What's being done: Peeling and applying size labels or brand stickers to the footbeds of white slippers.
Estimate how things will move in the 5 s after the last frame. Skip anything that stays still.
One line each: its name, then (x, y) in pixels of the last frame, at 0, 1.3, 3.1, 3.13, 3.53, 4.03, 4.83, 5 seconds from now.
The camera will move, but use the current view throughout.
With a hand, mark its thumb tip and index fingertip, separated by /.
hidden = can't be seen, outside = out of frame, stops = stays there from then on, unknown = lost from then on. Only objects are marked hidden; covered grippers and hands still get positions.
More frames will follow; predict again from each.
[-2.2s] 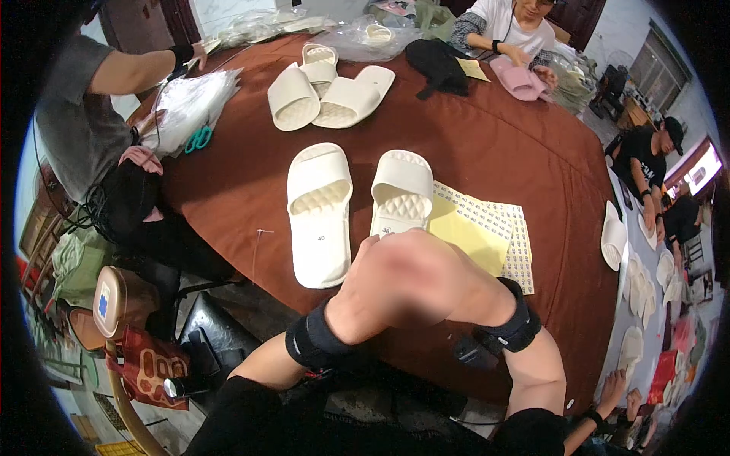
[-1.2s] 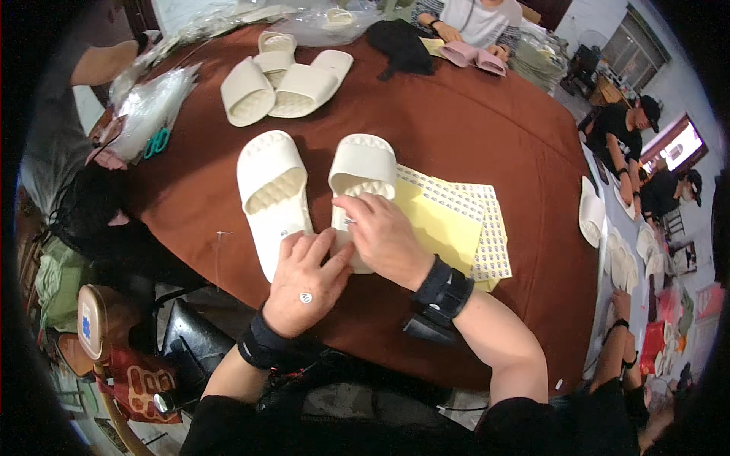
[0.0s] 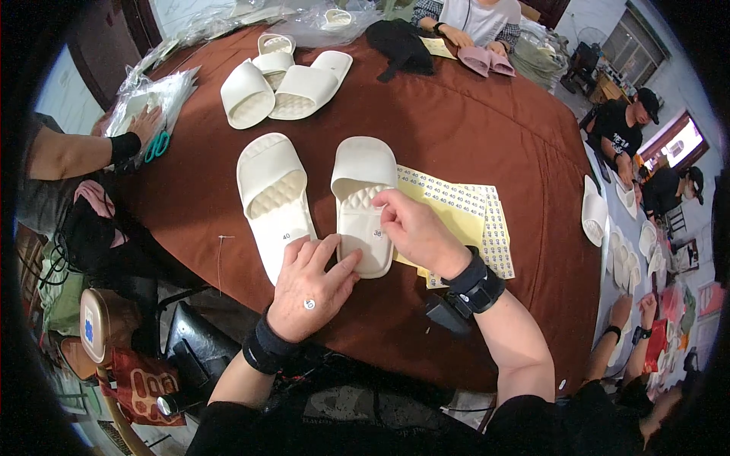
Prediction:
white slipper: (276, 202) (276, 202) (304, 232) (308, 234) (339, 246) stops
white slipper: (365, 205) (367, 203) (501, 182) (492, 179) (423, 196) (419, 201) stops
small round size sticker: (378, 234) hidden (420, 210) stops
left hand: (348, 278)/(355, 254) (339, 277)/(345, 257) (276, 219)/(254, 176) (282, 222)/(260, 179) (315, 235)/(296, 195) (290, 257)/(271, 219) (292, 257)/(276, 221) (291, 256)/(279, 223)
right hand: (388, 219)/(378, 203) (393, 230)/(387, 229) (518, 207)/(564, 180) (513, 211)/(552, 188) (470, 231)/(483, 213) outside/(641, 427) unknown

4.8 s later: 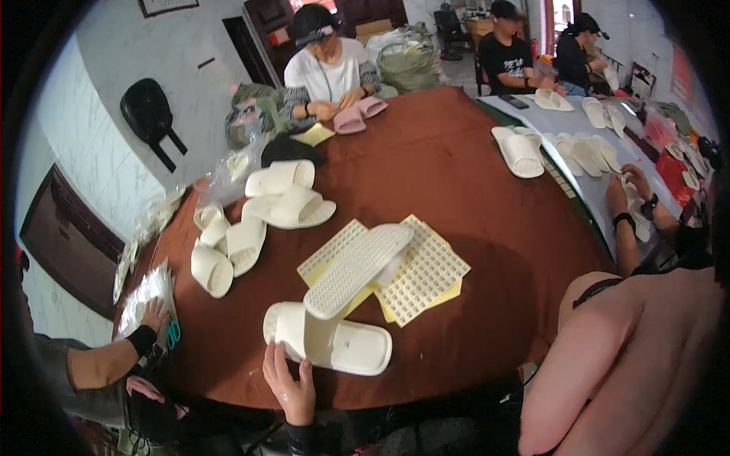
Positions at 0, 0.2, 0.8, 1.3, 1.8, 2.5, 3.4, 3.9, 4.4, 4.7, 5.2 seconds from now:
white slipper: (327, 340) (330, 339) (328, 338) (331, 333) (328, 331) (308, 329) (306, 285) (489, 160) stops
white slipper: (357, 270) (357, 270) (357, 270) (352, 271) (375, 268) (363, 322) (361, 313) (483, 180) stops
left hand: (306, 361)/(280, 344) (304, 361)/(282, 344) (317, 365)/(284, 345) (323, 363)/(287, 342) (323, 360)/(283, 344) (321, 360)/(283, 344) (288, 367)/(270, 351) (267, 333)/(247, 311) (272, 237)/(274, 237) (292, 219)/(277, 214) (305, 213)/(293, 217)
right hand: outside outside (422, 288)/(396, 252) (410, 240)/(392, 233) (432, 213)/(422, 209) (382, 295)/(379, 293) (397, 304)/(382, 297) (506, 204)/(497, 217) (447, 286)/(431, 286) (453, 284)/(437, 287) (449, 285)/(437, 291)

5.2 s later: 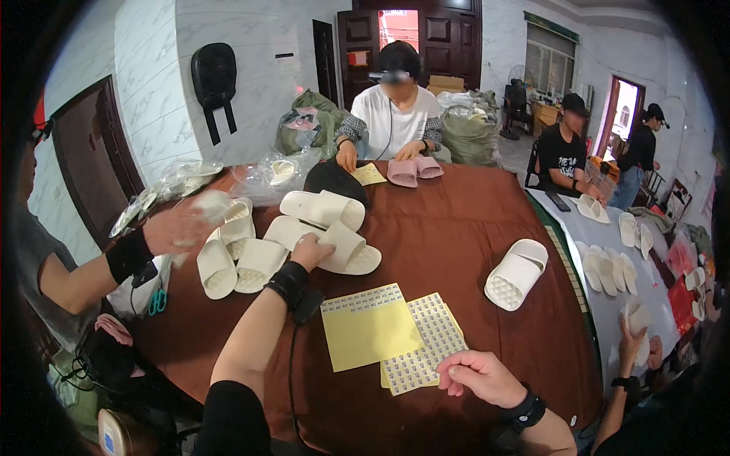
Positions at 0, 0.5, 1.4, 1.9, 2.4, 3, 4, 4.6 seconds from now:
white slipper: (333, 246) (363, 192) (396, 367) (355, 382) (341, 392) (358, 406) (327, 345) (354, 346)
white slipper: (324, 210) (370, 234) (460, 332) (410, 356) (391, 342) (392, 348) (378, 392) (412, 380)
left hand: (332, 247)/(318, 245) (335, 193)/(333, 201) (338, 373)/(339, 350) (328, 424)/(321, 406) (322, 411)/(319, 399) (349, 406)/(344, 368) (318, 389)/(331, 356) (357, 386)/(370, 351)
right hand: (451, 370)/(438, 371) (453, 357)/(441, 360) (487, 321)/(439, 324) (459, 353)/(437, 331) (464, 356)/(443, 322) (455, 360)/(436, 330) (439, 372)/(413, 354) (461, 339)/(453, 317)

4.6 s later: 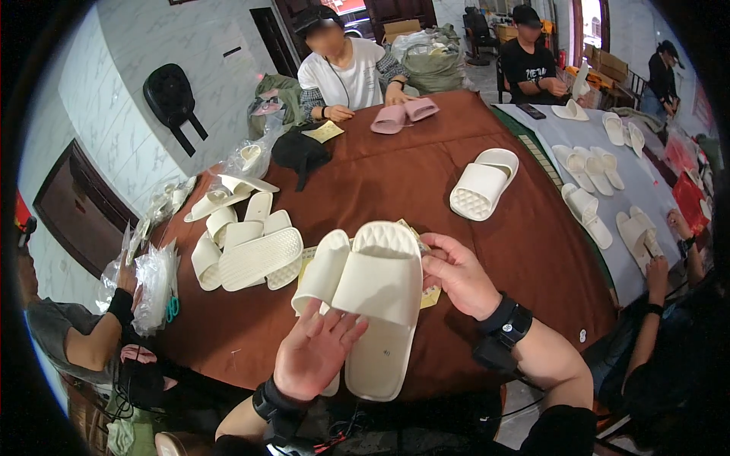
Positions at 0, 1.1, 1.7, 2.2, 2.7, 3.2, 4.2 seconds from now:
white slipper: (321, 285) (341, 285) (342, 283) (344, 285) (340, 271) stops
white slipper: (380, 308) (403, 281) stops
small round size sticker: (386, 352) (386, 352) (386, 352) (398, 303) hidden hidden hidden
left hand: (317, 318)/(332, 285) (348, 355)/(346, 337) (349, 347)/(346, 328) (356, 346)/(354, 327) (389, 360)/(395, 331) (399, 338)/(409, 311) (392, 342)/(401, 312)
right hand: (425, 258)/(417, 239) (424, 289)/(410, 276) (428, 289)/(419, 282) (428, 289)/(422, 283) (421, 293)/(414, 288) (423, 302)/(411, 298) (420, 310)/(408, 305)

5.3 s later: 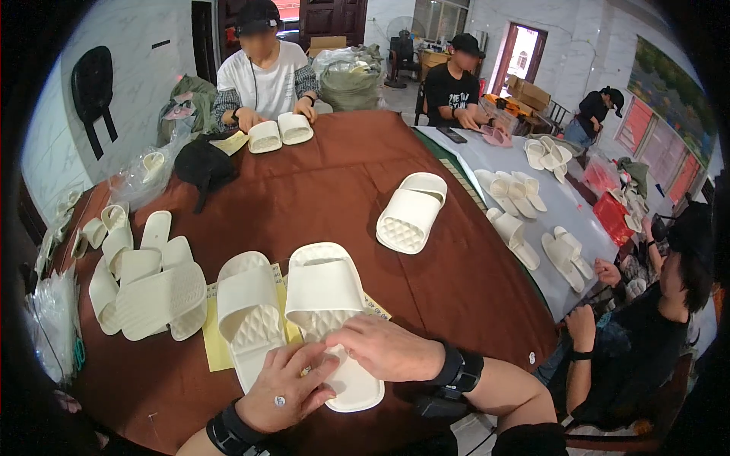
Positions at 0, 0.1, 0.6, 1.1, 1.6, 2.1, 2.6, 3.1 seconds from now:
right hand: (351, 352)/(334, 345) (351, 351)/(334, 344) (350, 351)/(331, 342) (352, 355)/(335, 344) (352, 354)/(339, 345) (354, 354)/(338, 345) (355, 334)/(341, 319) (360, 341)/(342, 331)

